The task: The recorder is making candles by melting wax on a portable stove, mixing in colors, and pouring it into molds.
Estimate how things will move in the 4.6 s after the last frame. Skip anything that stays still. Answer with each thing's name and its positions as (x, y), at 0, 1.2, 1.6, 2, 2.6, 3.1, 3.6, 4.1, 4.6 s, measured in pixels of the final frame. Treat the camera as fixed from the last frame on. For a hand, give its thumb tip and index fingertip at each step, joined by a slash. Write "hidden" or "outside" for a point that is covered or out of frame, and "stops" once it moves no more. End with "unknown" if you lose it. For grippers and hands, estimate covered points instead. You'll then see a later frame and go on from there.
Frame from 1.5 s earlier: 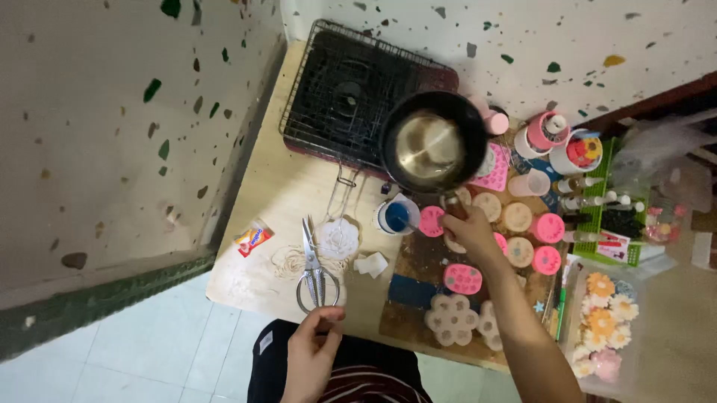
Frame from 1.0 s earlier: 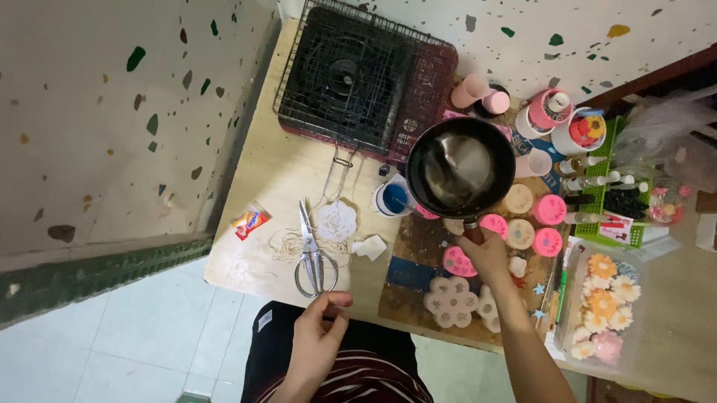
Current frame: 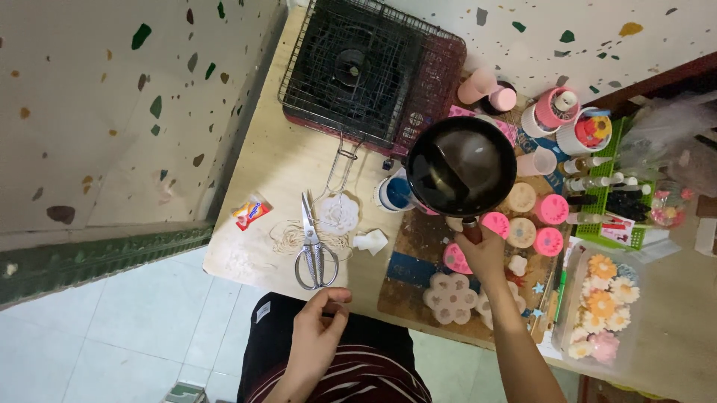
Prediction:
black saucepan with wooden handle: (460, 167) (398, 69) (374, 42) (374, 52) stops
thin stirring stick: (414, 204) (414, 204) (413, 204) (412, 203) (405, 188) (398, 192) (399, 189) (403, 201) (408, 209)
left hand: (342, 313)/(347, 295) (329, 303)/(330, 288) (325, 304)/(325, 288) (330, 299)/(332, 286) (329, 304)/(334, 289) (329, 302)/(333, 287) (333, 302)/(338, 285) (347, 299)/(350, 283) (392, 304)/(393, 290)
right hand: (459, 234)/(464, 224) (407, 150)/(414, 156) (375, 120)/(381, 129) (425, 222)/(420, 196) (405, 197)/(402, 185) (399, 197)/(404, 196) (396, 198)/(401, 197) (401, 209)/(405, 193) (621, 199)/(620, 207)

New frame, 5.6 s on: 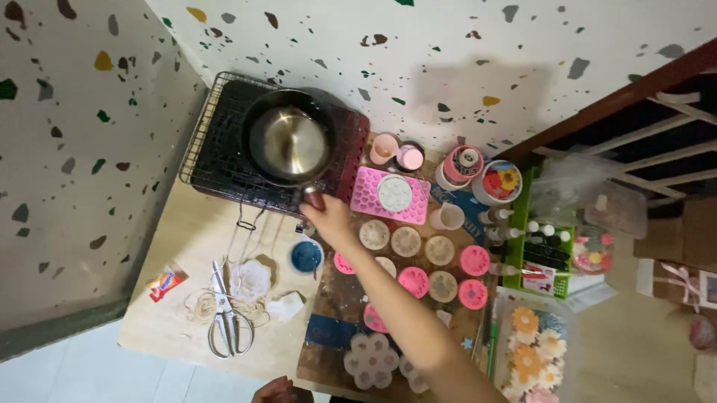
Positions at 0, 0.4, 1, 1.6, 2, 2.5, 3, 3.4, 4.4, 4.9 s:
black saucepan with wooden handle: (288, 138) (423, 178) (513, 203) (500, 202) (508, 201) (508, 200) (506, 202) (508, 204) (267, 142) (257, 140)
left hand: (285, 382)/(293, 373) (305, 384)/(303, 370) (330, 381)/(328, 363) (333, 381)/(331, 365) (333, 382)/(332, 364) (329, 380)/(327, 363) stops
right hand: (303, 207)/(311, 214) (427, 254)/(429, 254) (500, 267)/(500, 264) (495, 264)/(496, 263) (499, 265)/(498, 265) (501, 264)/(500, 262) (501, 265)/(503, 263) (502, 266)/(500, 267) (269, 209)/(278, 210) (356, 201)/(360, 200)

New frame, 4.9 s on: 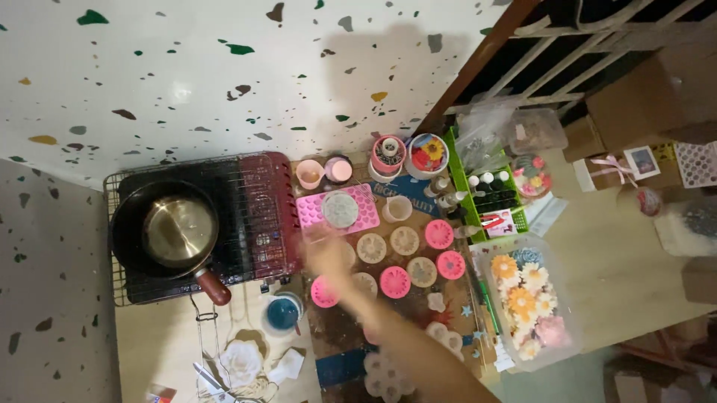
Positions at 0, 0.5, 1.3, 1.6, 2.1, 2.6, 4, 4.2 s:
small clear dropper bottle: hidden (470, 235) (492, 388) outside outside outside (469, 353) (469, 343)
small clear bottle cap: hidden hidden (518, 362) (524, 383) (522, 388) outside hidden hidden
right hand: (302, 238)/(306, 234) (471, 228)/(480, 229) (509, 377)/(502, 355) (525, 376)/(525, 369) (512, 373)/(530, 375) (547, 401)/(558, 398) (466, 303)/(464, 296) (469, 308)/(472, 305)

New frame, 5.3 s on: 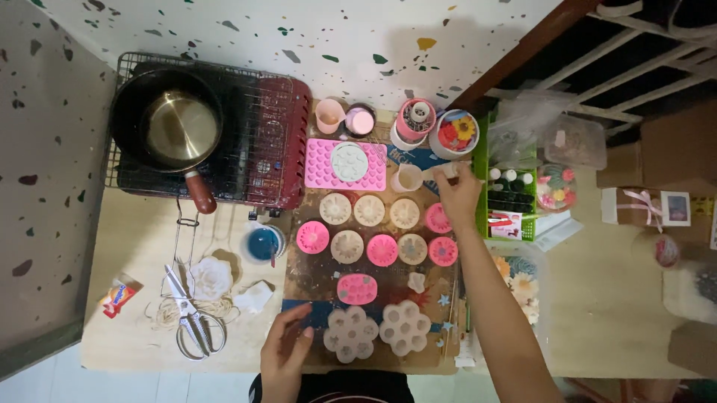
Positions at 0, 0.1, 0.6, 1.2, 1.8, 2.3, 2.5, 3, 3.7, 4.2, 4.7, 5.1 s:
small clear dropper bottle: (444, 171) (444, 170) (444, 181) (338, 212) (286, 220) (285, 217) (290, 216) (305, 214) (352, 324) (392, 324) (407, 310) (430, 314)
left hand: (309, 330)/(305, 310) (309, 330)/(304, 310) (303, 335)/(298, 311) (260, 342)/(265, 324) (219, 355)/(225, 337) (212, 359)/(220, 341) (213, 359)/(221, 341) (221, 352)/(229, 335) (348, 352)/(345, 324) (400, 344)/(397, 320) (414, 331)/(410, 310) (431, 339)/(437, 314)
right hand: (437, 170)/(444, 167) (436, 169)/(442, 167) (453, 177)/(451, 180) (344, 213)/(341, 215) (256, 241)/(265, 227) (255, 238)/(265, 223) (261, 236)/(272, 225) (282, 226)/(287, 220) (361, 309)/(341, 335) (450, 275)/(451, 269) (454, 277)/(460, 272) (466, 331)/(467, 319)

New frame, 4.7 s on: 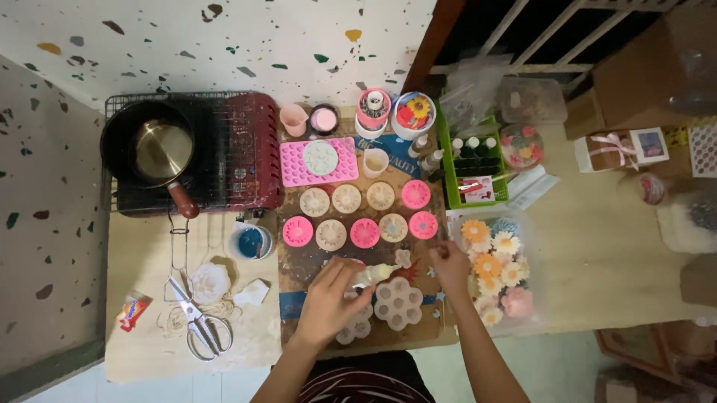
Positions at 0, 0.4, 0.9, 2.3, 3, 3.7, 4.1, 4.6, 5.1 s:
small clear dropper bottle: (372, 275) (393, 275) (396, 258) (417, 159) stops
small clear bottle cap: hidden (421, 275) (421, 254) hidden hidden hidden hidden hidden hidden
thin stirring stick: (260, 246) (260, 246) (260, 246) (254, 238) (251, 236) (246, 238) stops
left hand: (372, 288)/(362, 268) (386, 292)/(385, 266) (396, 270)/(388, 248) (264, 267)/(230, 238) (262, 257)/(239, 224) (263, 256)/(244, 228) stops
right hand: (432, 249)/(439, 244) (419, 280)/(419, 269) (421, 255)/(422, 247) (248, 243)/(250, 234) (243, 242)/(246, 238) stops

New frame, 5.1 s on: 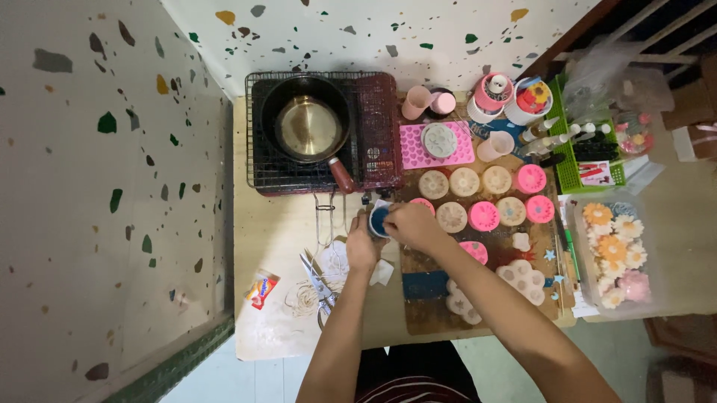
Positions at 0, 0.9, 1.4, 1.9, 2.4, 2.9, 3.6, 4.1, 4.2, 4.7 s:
thin stirring stick: (384, 223) (381, 221) (385, 218) (381, 223) (380, 218) (381, 222) (378, 220) (384, 218) (377, 220) (400, 230)
right hand: (386, 224)/(388, 220) (383, 226)/(388, 223) (384, 223)/(387, 221) (385, 227)/(387, 225) (384, 226)/(386, 224) (383, 227)/(386, 224) (383, 228)/(387, 225) (383, 226)/(386, 223) (385, 227)/(385, 225) (429, 264)/(420, 248)

